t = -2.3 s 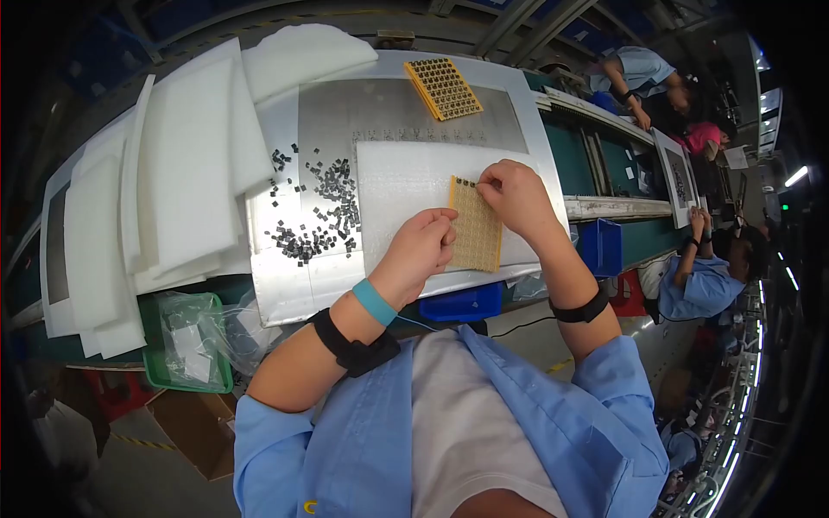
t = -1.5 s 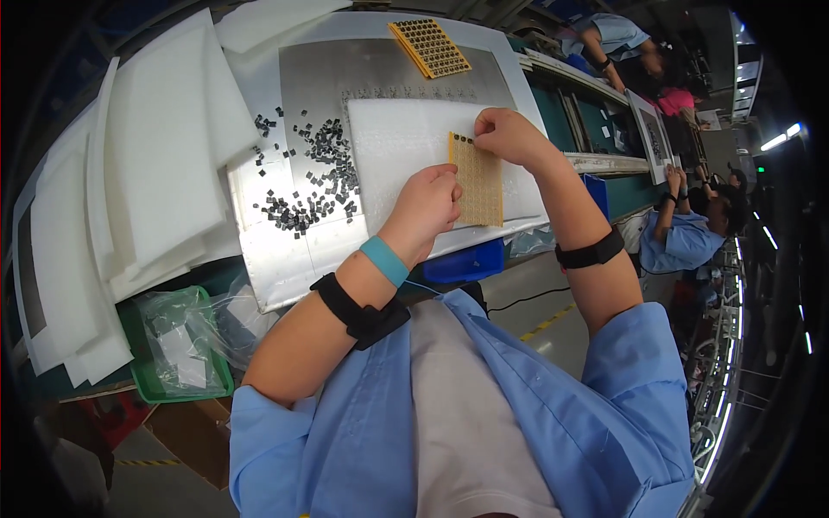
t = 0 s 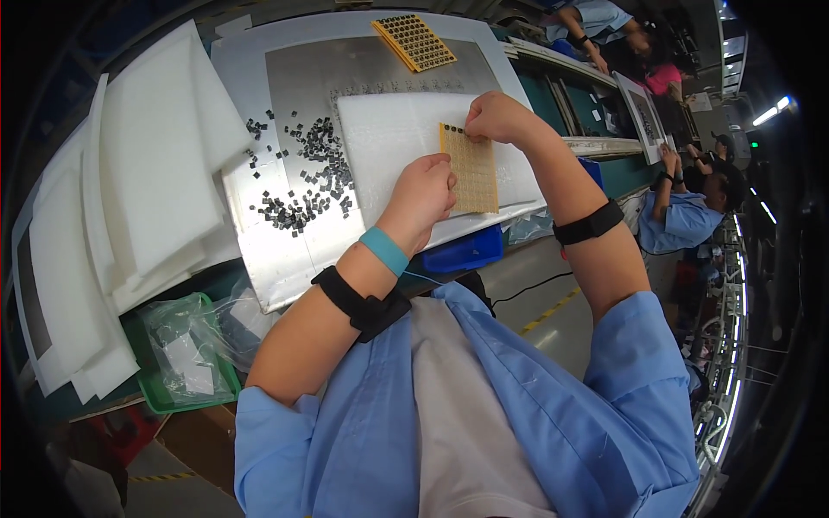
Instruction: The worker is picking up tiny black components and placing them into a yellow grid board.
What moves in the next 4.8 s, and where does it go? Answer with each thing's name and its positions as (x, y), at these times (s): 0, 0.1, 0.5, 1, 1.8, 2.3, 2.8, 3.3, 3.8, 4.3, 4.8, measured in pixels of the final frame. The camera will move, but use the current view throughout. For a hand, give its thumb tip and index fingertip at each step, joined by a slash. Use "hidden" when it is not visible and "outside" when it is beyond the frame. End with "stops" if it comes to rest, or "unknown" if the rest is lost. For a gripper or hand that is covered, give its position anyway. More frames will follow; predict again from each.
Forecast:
handful of tiny black components: hidden hidden hidden hidden hidden hidden hidden hidden (491, 147) (478, 151) (464, 147)
right hand: (458, 132)/(460, 130) (458, 131)/(460, 129) (463, 130)/(466, 127) (468, 119)/(480, 121) (508, 107)/(520, 111) (562, 144)/(556, 137) (565, 132)/(559, 122) (562, 137)/(558, 124) (529, 116)/(529, 111) (508, 109)/(508, 105) (500, 103)/(501, 100)

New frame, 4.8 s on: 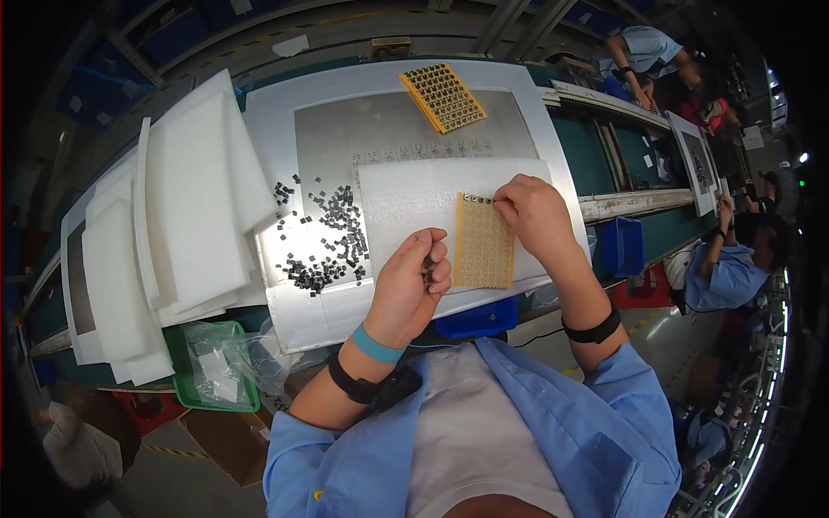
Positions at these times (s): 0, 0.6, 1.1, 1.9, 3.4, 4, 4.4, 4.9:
yellow grid board: (484, 242) (484, 242) (484, 242) (484, 242) (484, 242) (489, 248) (487, 224) (479, 226)
handful of tiny black components: (427, 268) (431, 269) (434, 270) (449, 265) (451, 260) (469, 295) (492, 307) (485, 290)
left hand: (413, 239)/(431, 239) (413, 245)/(434, 235) (413, 244)/(434, 235) (429, 240)/(448, 233) (432, 236)/(451, 231) (450, 258)/(467, 267) (474, 272)/(491, 262) (475, 259)/(488, 258)
right hand: (491, 200)/(492, 197) (491, 202)/(490, 198) (490, 203)/(492, 203) (499, 219)/(498, 211) (498, 212)/(498, 202) (530, 232)/(542, 219) (569, 252)/(572, 244) (553, 247)/(563, 215)

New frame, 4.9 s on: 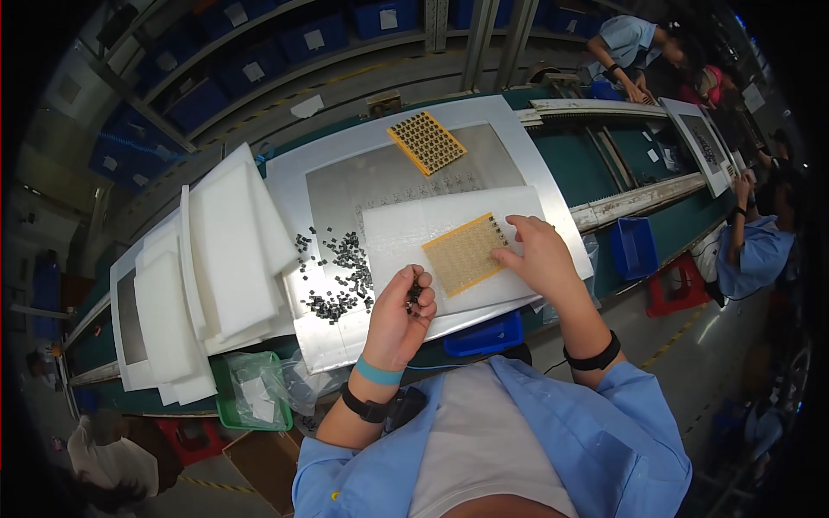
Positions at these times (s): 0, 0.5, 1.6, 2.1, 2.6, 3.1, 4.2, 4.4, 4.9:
yellow grid board: (468, 254) (471, 275) (461, 241) (468, 263) stops
white foam pad: (457, 254) (457, 254) (443, 252) stops
handful of tiny black components: (413, 295) (401, 296) (447, 320) (388, 328) (400, 330) (376, 327) hidden hidden (372, 328)
left hand: (400, 273)/(414, 272) (380, 276)/(391, 277) (421, 299)/(436, 305) (373, 309)/(390, 302) (388, 302)/(403, 313) (364, 304)/(381, 307) (350, 308)/(364, 305) (355, 307)/(369, 304) (357, 309)/(368, 311)
right hand: (491, 256)/(497, 228) (484, 243)/(489, 229) (505, 255)/(500, 217) (436, 268)/(428, 255) (408, 314)/(406, 305) (400, 278)/(399, 272) (378, 275)/(374, 272) (384, 274)/(381, 270) (375, 314)/(370, 304)

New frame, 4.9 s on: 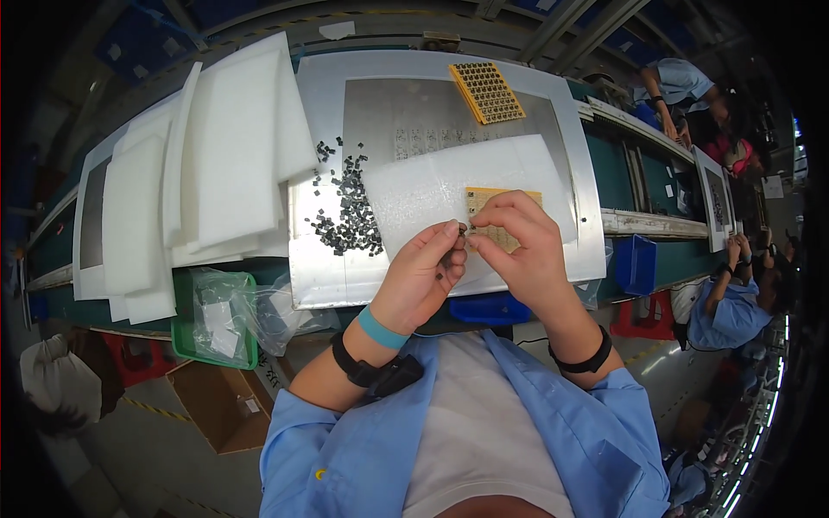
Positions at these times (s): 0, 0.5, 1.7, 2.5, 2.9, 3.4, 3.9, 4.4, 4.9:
handful of tiny black components: (447, 259) hidden (415, 253) (468, 263) (462, 254) (454, 243) (434, 251) stops
tiny black component: (462, 229) (470, 234) (457, 201) hidden hidden hidden hidden hidden hidden
left hand: (436, 230)/(448, 236) (441, 237)/(455, 238) (396, 225)/(421, 220) (460, 220)/(483, 246) (486, 225)/(492, 239) (442, 217)/(462, 211) (420, 220)/(439, 219) stops
right hand: (467, 242)/(469, 227) (472, 245)/(475, 237) (461, 218)/(454, 207) (484, 247)/(486, 233) (510, 239)/(515, 229) (499, 201)/(500, 196) (474, 199)/(474, 194) stops

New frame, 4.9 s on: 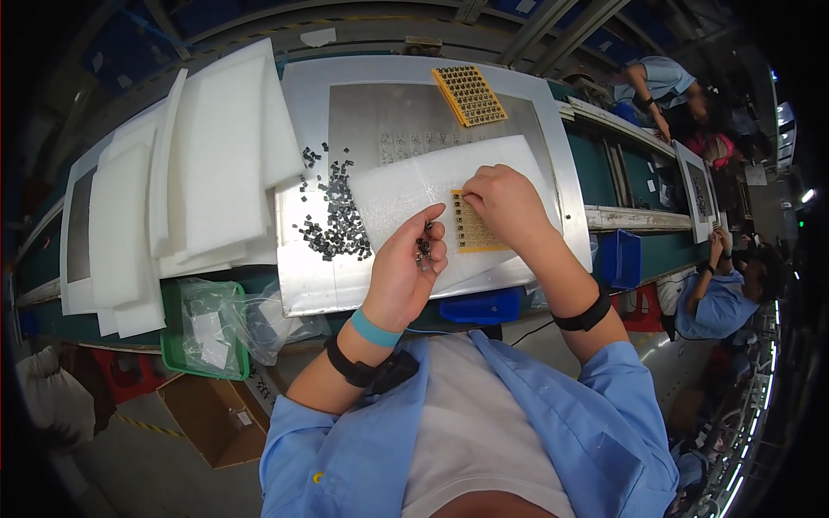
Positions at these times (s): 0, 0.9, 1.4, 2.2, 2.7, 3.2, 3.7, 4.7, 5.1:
handful of tiny black components: (424, 247) (472, 263) (478, 269) (470, 268) (446, 265) (445, 262) (443, 257) (462, 270) (465, 269)
tiny black component: hidden (485, 227) (498, 232) (496, 235) (485, 207) (470, 204) hidden hidden hidden
left hand: (411, 223)/(430, 214) (456, 220)/(471, 236) (475, 235)/(483, 236) (471, 239)/(480, 239) (443, 233)/(450, 232) unknown
right hand: (460, 197)/(460, 195) (485, 237)/(489, 224) (498, 245)/(497, 231) (496, 246)/(500, 235) (481, 208)/(484, 203) (468, 206)/(467, 201) (474, 219)/(471, 208) (488, 246)/(494, 229) (484, 248)/(488, 236)

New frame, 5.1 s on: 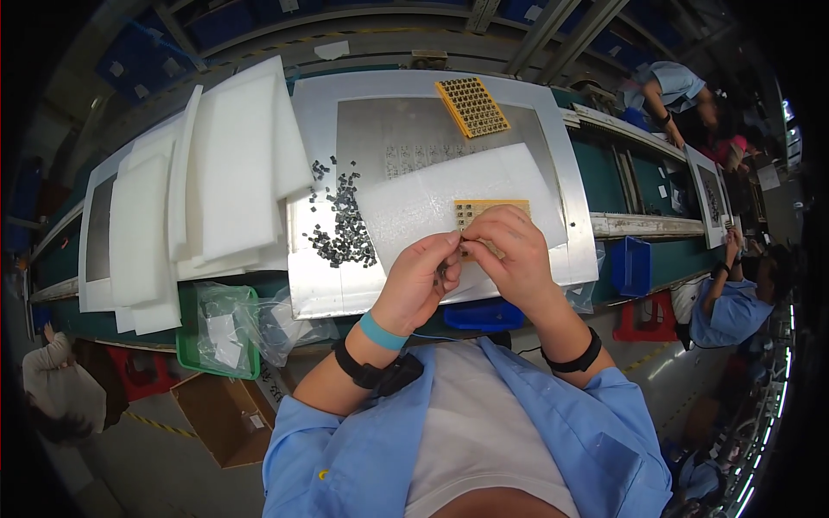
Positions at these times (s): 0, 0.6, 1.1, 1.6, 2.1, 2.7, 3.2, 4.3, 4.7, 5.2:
handful of tiny black components: (442, 271) (427, 257) (409, 254) (412, 252) (472, 235) (488, 246) (501, 257) (411, 247) (412, 247) (451, 245)
left hand: (440, 238)/(447, 251) (420, 235)/(438, 232) (399, 237)/(412, 222) (400, 232)/(408, 226) (462, 202)/(472, 199) (567, 226)/(577, 237) (498, 218)/(502, 233) (390, 219)/(411, 210) (394, 219)/(413, 210) (427, 192)/(457, 203)
right hand: (459, 251)/(461, 240) (466, 234)/(468, 227) (456, 229)/(454, 223) (457, 234)/(454, 228) (504, 228)/(499, 213) (587, 247)/(595, 235) (519, 238)/(526, 227) (464, 234)/(465, 229) (464, 235)/(464, 231) (492, 241)/(498, 236)

